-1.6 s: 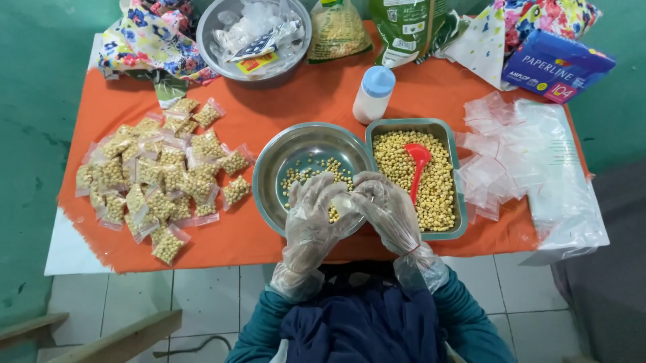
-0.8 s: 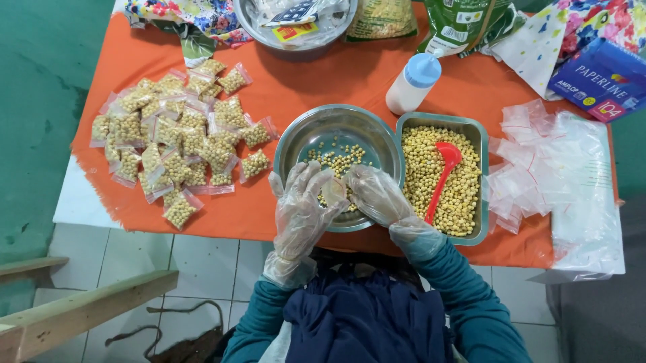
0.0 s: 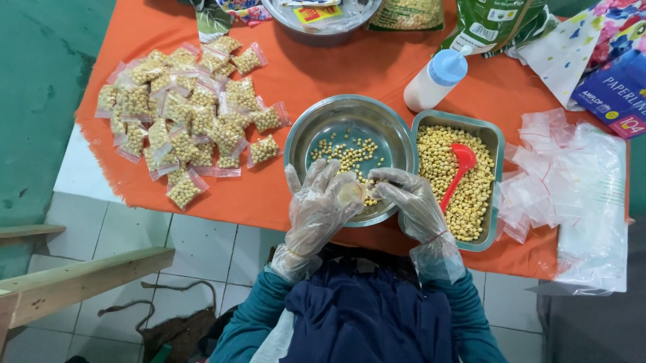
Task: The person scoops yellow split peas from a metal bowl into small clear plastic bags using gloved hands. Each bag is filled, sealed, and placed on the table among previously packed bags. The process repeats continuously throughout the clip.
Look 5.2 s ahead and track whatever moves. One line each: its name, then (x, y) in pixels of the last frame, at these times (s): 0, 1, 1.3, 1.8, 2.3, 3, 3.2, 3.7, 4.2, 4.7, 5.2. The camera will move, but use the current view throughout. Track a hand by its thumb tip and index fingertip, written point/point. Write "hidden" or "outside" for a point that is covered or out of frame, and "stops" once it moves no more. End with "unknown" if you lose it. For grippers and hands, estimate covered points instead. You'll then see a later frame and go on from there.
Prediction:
right hand: (376, 184)/(373, 172) (373, 190)/(365, 177) (368, 191)/(358, 178) (362, 194)/(356, 178) (358, 194)/(348, 179) (365, 196)/(367, 186) (361, 191)/(365, 181) (360, 196)/(356, 183) (360, 195)/(357, 186) (363, 207)/(363, 178) (367, 184)/(364, 180)

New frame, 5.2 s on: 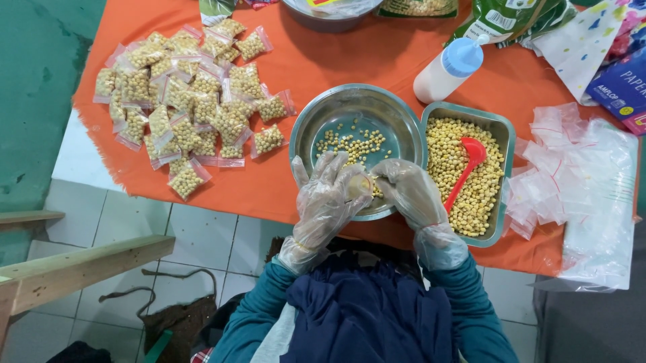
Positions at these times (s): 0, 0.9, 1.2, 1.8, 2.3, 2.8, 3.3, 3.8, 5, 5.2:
right hand: (373, 176)/(371, 172) (369, 177)/(364, 170) (367, 180)/(363, 172) (368, 191)/(372, 177) (370, 188)/(379, 183) (371, 188)/(367, 181) (375, 181)/(369, 171) (373, 129)/(358, 119) (377, 193)/(386, 187) (366, 194)/(374, 188)

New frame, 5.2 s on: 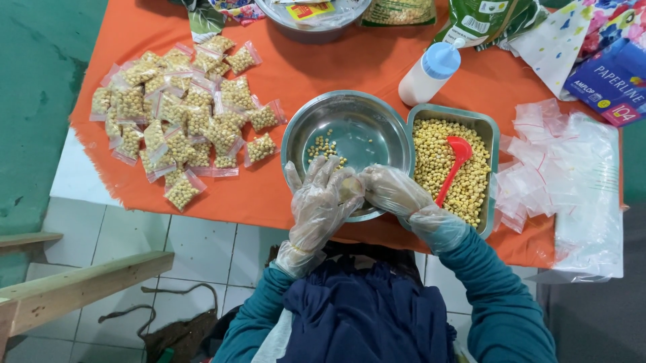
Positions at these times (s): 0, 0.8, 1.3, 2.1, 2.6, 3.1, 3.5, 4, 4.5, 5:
small clear zip bag for peas: (350, 190) (349, 191) (349, 191) (349, 189) (349, 188) (347, 190) (347, 190) (346, 189) (346, 189) (364, 192)
right hand: (358, 196)/(366, 190) (361, 188)/(353, 180) (362, 186)/(352, 175) (356, 203)/(375, 188) (358, 196)/(369, 190) (360, 192)/(356, 184) (359, 189)/(352, 178) (356, 190)/(353, 180) (357, 191)/(355, 182) (382, 181)/(378, 175)

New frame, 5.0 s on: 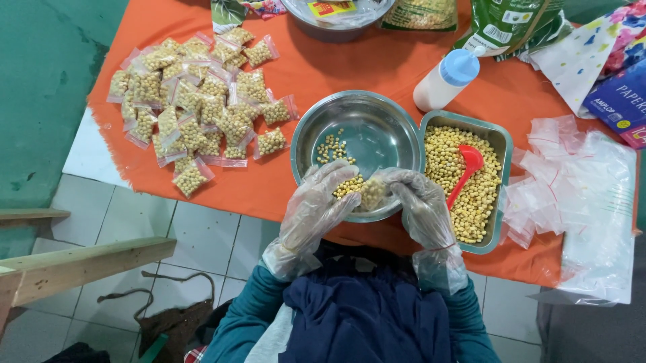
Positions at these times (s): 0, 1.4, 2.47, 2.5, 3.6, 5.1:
small clear zip bag for peas: (373, 193) (369, 215) (375, 219) (375, 219) (375, 222) (363, 240)
left hand: (361, 197)/(356, 171) (386, 214)/(381, 197) (377, 203)/(375, 197) (376, 203)/(375, 197) (381, 202)/(380, 201) (380, 228)/(379, 225)
right hand: (392, 183)/(389, 176) (368, 206)/(370, 196) (377, 209)/(393, 211) (377, 209)/(393, 211) (377, 206)/(383, 213) (365, 230)/(370, 234)

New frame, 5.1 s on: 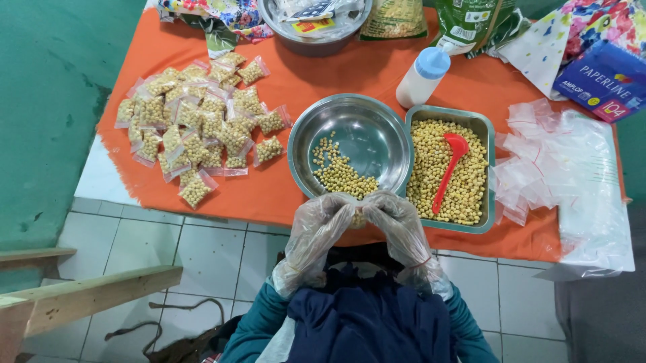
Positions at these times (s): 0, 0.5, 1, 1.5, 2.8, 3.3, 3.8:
small clear zip bag for peas: (357, 216) (373, 199) (378, 192) (381, 185) (378, 196) (374, 194) (377, 181)
left hand: (370, 199)/(369, 198) (375, 211)/(374, 192) (388, 203)/(385, 187) (386, 190)/(383, 192) (388, 183)/(385, 181) (386, 170)/(387, 170) (395, 188)/(381, 154)
right hand: (359, 210)/(364, 212) (380, 191)/(382, 193) (374, 196)/(374, 188) (376, 190)/(376, 181) (374, 186)/(379, 188) (364, 195)/(366, 188) (368, 187)/(379, 188)

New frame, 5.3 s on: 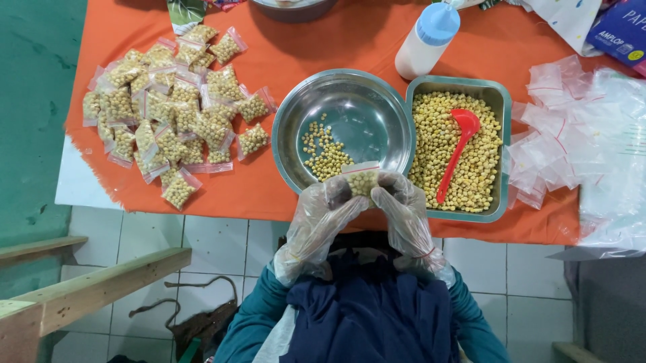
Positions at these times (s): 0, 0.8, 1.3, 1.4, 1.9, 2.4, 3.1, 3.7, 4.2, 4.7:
small clear zip bag for peas: (361, 183) (364, 201) (366, 202) (363, 199) (367, 203) (359, 211) (272, 136) (240, 67) (222, 100) (224, 104)
left hand: (365, 188)/(362, 180) (368, 188)/(357, 187) (369, 193)/(363, 183) (363, 187)/(360, 178) (373, 206)/(361, 170) (355, 188)/(357, 186) (227, 134)/(227, 122) (226, 93)/(217, 96) (192, 115)/(175, 104) (250, 146)/(241, 131)
right hand: (364, 184)/(372, 182) (365, 192)/(375, 197) (362, 178)/(367, 188) (372, 185)/(374, 197) (368, 186)/(367, 188) (356, 186)/(358, 189) (275, 119)/(272, 121) (247, 53)/(244, 55) (225, 83)/(221, 82) (257, 104)/(240, 95)

